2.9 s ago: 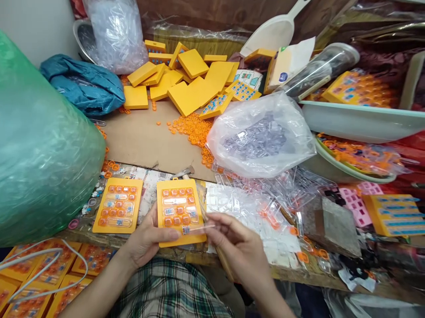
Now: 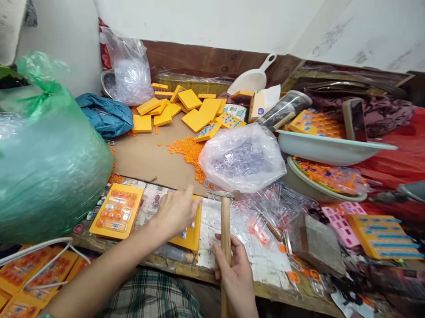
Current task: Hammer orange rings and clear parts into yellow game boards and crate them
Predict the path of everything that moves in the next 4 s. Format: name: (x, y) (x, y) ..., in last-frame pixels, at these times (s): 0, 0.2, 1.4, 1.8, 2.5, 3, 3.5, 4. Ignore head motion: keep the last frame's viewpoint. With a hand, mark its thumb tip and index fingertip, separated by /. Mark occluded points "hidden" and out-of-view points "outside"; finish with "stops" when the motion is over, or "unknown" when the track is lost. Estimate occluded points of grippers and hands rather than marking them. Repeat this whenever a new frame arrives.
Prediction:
wooden-handled hammer: (226, 238) (219, 240) (229, 237) (228, 243) (215, 238) (229, 239) (235, 240) (224, 237)
left hand: (196, 199)/(192, 195) (182, 198)/(184, 190) (182, 164)/(185, 166) (186, 180)/(193, 170) (189, 210)/(192, 191) (186, 191)/(188, 181) (198, 182)/(203, 182) (191, 210)/(194, 196)
right hand: (214, 241)/(220, 235) (209, 237)/(212, 230) (221, 250)/(226, 239) (222, 252)/(225, 243) (218, 258)/(214, 234) (222, 245)/(231, 231) (226, 243)/(237, 232) (224, 257)/(225, 234)

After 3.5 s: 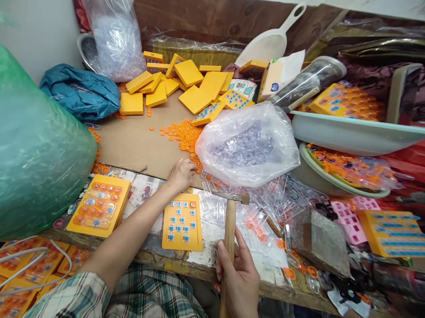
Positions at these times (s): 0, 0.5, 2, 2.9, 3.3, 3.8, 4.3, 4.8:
wooden-handled hammer: (230, 236) (218, 236) (232, 236) (210, 239) (225, 237) (230, 237) (198, 235) (219, 231)
left hand: (193, 171)/(199, 171) (183, 203)/(188, 187) (185, 170)/(189, 170) (178, 202)/(177, 178) (183, 191)/(188, 183) (177, 186)/(183, 174) (170, 203)/(170, 180) (179, 185)/(181, 176)
right hand: (220, 240)/(233, 225) (216, 255)/(219, 231) (225, 242)/(237, 226) (210, 257)/(207, 233) (216, 247)/(226, 229) (220, 245)/(232, 229) (204, 254)/(201, 229) (210, 243)/(218, 222)

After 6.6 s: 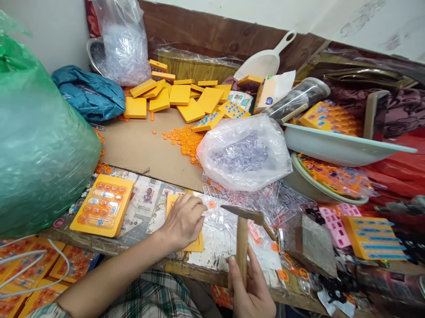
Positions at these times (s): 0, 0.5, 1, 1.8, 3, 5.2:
wooden-handled hammer: (242, 249) (252, 249) (242, 243) (225, 254) (236, 249) hidden
left hand: (202, 213)/(209, 207) (197, 187)/(203, 187) (180, 183)/(188, 177) (194, 216)/(198, 189) (190, 181)/(196, 171) (188, 234)/(188, 207)

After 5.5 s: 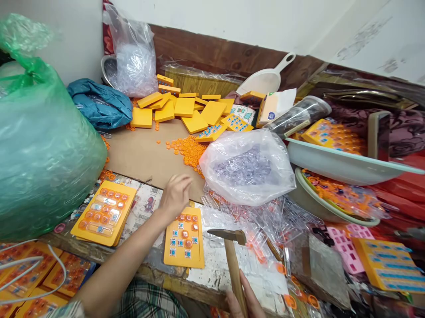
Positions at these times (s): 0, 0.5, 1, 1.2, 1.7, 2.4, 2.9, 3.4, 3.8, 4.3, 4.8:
wooden-handled hammer: hidden hidden (219, 286) (210, 289) (228, 256) (220, 261) stops
awl with brown handle: (273, 249) (273, 249) (273, 249) (273, 249) (273, 249) (271, 241) (186, 273) (185, 270) (181, 271) (186, 275) (182, 266)
left hand: (189, 187)/(196, 184) (193, 177)/(196, 178) (175, 228)/(181, 217) (171, 230)/(177, 217) (168, 245)/(170, 230) (170, 263)/(168, 237) (165, 256)/(165, 231) (167, 257)/(168, 231) (167, 256)/(169, 232) (168, 260)/(170, 227) (172, 259)/(170, 215)

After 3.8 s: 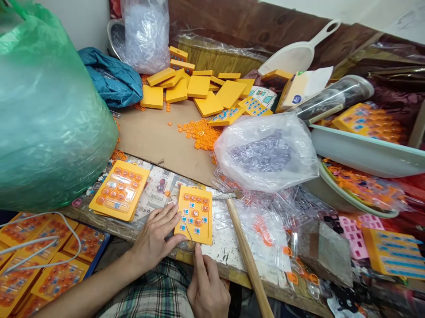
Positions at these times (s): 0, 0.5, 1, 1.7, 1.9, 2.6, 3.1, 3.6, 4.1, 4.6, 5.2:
awl with brown handle: (197, 248) (202, 252) (198, 245) (199, 246) (203, 242) (248, 232) (265, 239) stops
small blue and white square piece: hidden hidden hidden hidden hidden hidden hidden (176, 180) (190, 221) (186, 224) (188, 214)
left hand: (181, 234)/(184, 213) (183, 237)/(185, 208) (186, 237)/(185, 197) (188, 233)/(184, 200) (187, 232)/(184, 201) (168, 217)/(177, 201) (171, 223)/(179, 216) (169, 216)/(173, 203) (186, 218)/(185, 209) (183, 222)/(186, 208) (177, 229)/(178, 204)
right hand: (200, 265)/(198, 243) (209, 272)/(202, 245) (208, 264)/(200, 237) (207, 262)/(200, 238) (213, 253)/(202, 232) (242, 235)/(247, 219) (182, 181)/(176, 177) (177, 179)/(176, 172) (194, 228)/(225, 222) (193, 234)/(205, 224) (193, 216)/(188, 216)

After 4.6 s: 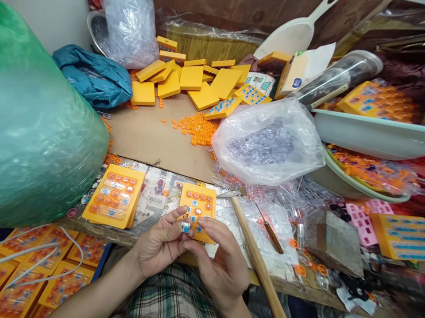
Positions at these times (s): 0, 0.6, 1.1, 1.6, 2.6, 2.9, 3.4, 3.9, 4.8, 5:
wooden-handled hammer: (252, 246) (252, 246) (252, 246) (252, 246) (252, 246) (252, 246) (252, 246) (252, 246) (225, 255) (225, 252)
small blue and white square piece: (185, 228) (188, 215) hidden hidden hidden hidden hidden hidden hidden hidden
small orange ring: (165, 193) (165, 193) (165, 193) (165, 193) (165, 193) (165, 193) (165, 193) (174, 208) (187, 212) (187, 214)
left hand: (182, 226)/(184, 210) (177, 232)/(176, 206) (180, 232)/(182, 205) (179, 231)/(178, 201) (181, 233)/(183, 203) (181, 233)/(183, 204) (165, 198)/(168, 189) (172, 208)/(178, 199) (183, 219)/(191, 205) (182, 218)/(190, 205)
right hand: (193, 238)/(204, 228) (193, 217)/(188, 217) (190, 214)/(189, 218) (188, 213)/(186, 217) (191, 214)/(186, 218) (187, 210)/(186, 217) unknown

